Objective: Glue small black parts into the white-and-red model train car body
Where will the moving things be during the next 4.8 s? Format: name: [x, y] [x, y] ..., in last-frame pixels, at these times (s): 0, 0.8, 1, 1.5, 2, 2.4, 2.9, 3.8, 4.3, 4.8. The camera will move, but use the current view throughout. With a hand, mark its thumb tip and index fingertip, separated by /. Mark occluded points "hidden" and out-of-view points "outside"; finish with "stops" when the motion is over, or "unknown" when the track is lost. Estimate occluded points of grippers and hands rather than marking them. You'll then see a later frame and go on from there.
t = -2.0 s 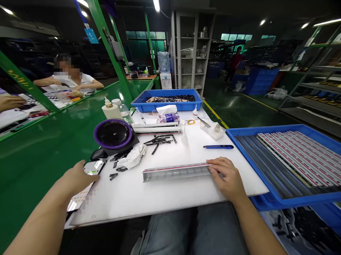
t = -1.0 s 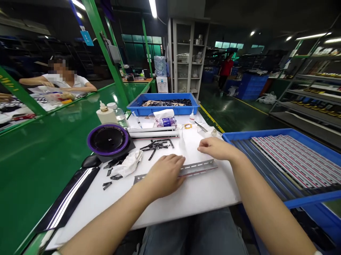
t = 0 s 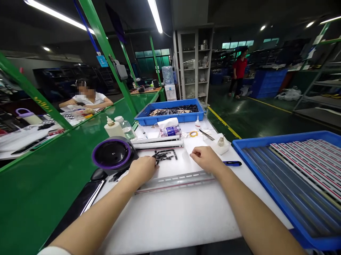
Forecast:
small black plastic part: hidden [179, 158] [179, 160] [180, 165] [177, 171] [178, 166] [183, 168] [178, 157] [181, 166] [181, 167]
left hand: [156, 165]/[153, 168] [176, 164]/[178, 163] [177, 164]/[180, 162] [176, 166]/[179, 167] [173, 169]/[177, 172] [176, 167]/[180, 168] [178, 170]/[182, 171] [173, 161]/[168, 163] [177, 170]/[180, 171] [179, 168]/[180, 169]
right hand: [192, 155]/[193, 160] [180, 161]/[181, 161] [184, 161]/[180, 157] [191, 160]/[185, 160] [181, 173]/[182, 172] [180, 165]/[177, 164] [181, 162]/[183, 167] [180, 160]/[183, 164] [182, 165]/[182, 166] [184, 171]/[185, 169]

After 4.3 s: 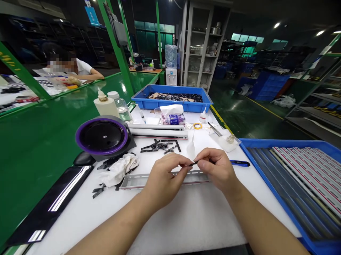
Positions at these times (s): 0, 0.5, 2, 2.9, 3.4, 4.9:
white-and-red model train car body: [166, 179] [166, 179] [136, 180] [135, 192] [135, 190] [133, 195]
small white glue bottle: [191, 147] [191, 147] [191, 147] [191, 147] [191, 147] [229, 142]
small black plastic part: [194, 163] [195, 164] [195, 164] [188, 166] [188, 163] [188, 167]
left hand: [189, 166]/[192, 168] [193, 165]/[193, 166] [163, 172]/[163, 168] [172, 178]/[184, 172] [179, 172]/[186, 167] [184, 173]/[186, 170]
right hand: [197, 163]/[195, 162] [200, 169]/[200, 168] [202, 164]/[199, 166] [202, 157]/[200, 160] [205, 150]/[200, 146] [228, 140]/[223, 135]

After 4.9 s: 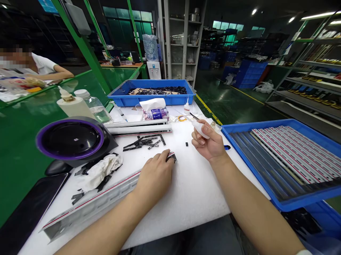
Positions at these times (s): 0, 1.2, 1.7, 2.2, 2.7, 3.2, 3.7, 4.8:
white-and-red model train car body: [115, 195] [116, 190] [115, 191] [115, 191] [116, 190] [116, 190] [116, 190] [114, 187]
small white glue bottle: [201, 129] [189, 143] [188, 144] [188, 144] [188, 143] [190, 141] [190, 141] [191, 129]
right hand: [202, 127]/[199, 124] [178, 142]/[183, 151] [178, 143]/[185, 153] [178, 142]/[187, 154] [178, 141]/[189, 152] [179, 140]/[190, 151] [179, 140]/[189, 151] [187, 130]/[188, 124]

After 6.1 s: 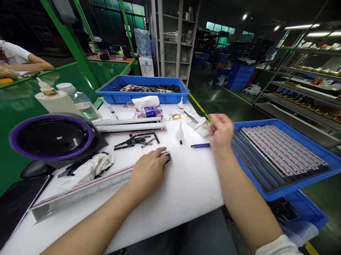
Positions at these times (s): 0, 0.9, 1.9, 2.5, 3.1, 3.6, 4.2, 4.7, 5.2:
white-and-red model train car body: [106, 184] [103, 185] [103, 184] [104, 184] [104, 184] [108, 186] [119, 182] [120, 179] [140, 182]
small black plastic part: [168, 158] [167, 157] [167, 158] hidden hidden [171, 160] [176, 161] hidden hidden
thin metal pick tool: [202, 118] [169, 144] [206, 119] hidden hidden hidden hidden hidden hidden
left hand: [162, 162]/[168, 161] [163, 161]/[168, 161] [163, 161]/[168, 161] [163, 158]/[168, 158] [163, 161]/[168, 162] [170, 171]/[169, 164] [170, 172]/[171, 166] [167, 162]/[168, 159] [179, 188]/[193, 167]
right hand: [212, 114]/[211, 118] [166, 147]/[172, 149] [205, 117]/[207, 115] [183, 135]/[180, 136] [186, 140]/[181, 141] [180, 143]/[181, 143] [182, 142]/[182, 142] [185, 144]/[181, 143] [186, 131]/[186, 129]

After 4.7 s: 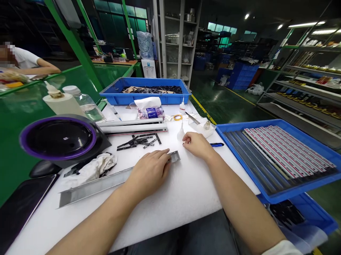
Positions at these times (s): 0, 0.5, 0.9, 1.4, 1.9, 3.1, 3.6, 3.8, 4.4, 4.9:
white-and-red model train car body: [123, 178] [143, 182] [140, 175] [145, 184] [147, 186] [155, 178] [158, 176] [165, 175] stops
small white glue bottle: [181, 135] [181, 135] [181, 135] [181, 135] [181, 135] [182, 134] [163, 136] [159, 138] [129, 181] [125, 184]
small black plastic part: hidden hidden hidden [190, 170] [187, 177] hidden hidden hidden [196, 171] [196, 171]
small black plastic part: [184, 142] hidden hidden hidden [93, 212] hidden hidden hidden hidden hidden
left hand: [169, 163]/[170, 160] [181, 188]/[195, 168] [99, 198]/[109, 174] [101, 213]/[108, 189] [94, 215]/[105, 194] [98, 205]/[114, 191] [121, 194]/[116, 192] stops
right hand: [187, 145]/[183, 143] [188, 131]/[188, 130] [186, 135]/[186, 135] [116, 208]/[109, 216] [121, 206]/[107, 204] [178, 137]/[180, 125] [159, 132]/[158, 122] [150, 139]/[147, 139] [107, 188]/[109, 186] [104, 190]/[105, 188]

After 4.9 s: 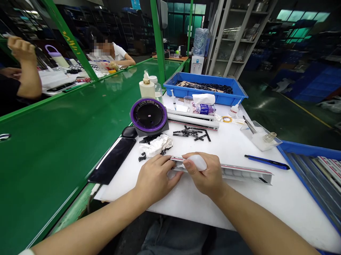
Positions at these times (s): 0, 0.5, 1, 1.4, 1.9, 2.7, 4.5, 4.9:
small white glue bottle: [196, 163] [197, 161] [198, 161] [199, 161] [199, 160] [262, 127] hidden hidden
thin metal pick tool: hidden hidden hidden hidden hidden hidden [262, 131] [182, 164]
right hand: [184, 162]/[182, 160] [186, 160]/[183, 161] [187, 159]/[184, 161] [188, 158]/[185, 161] [188, 158]/[186, 161] [258, 126]/[259, 119] [287, 130]/[280, 130] [187, 169]/[182, 167]

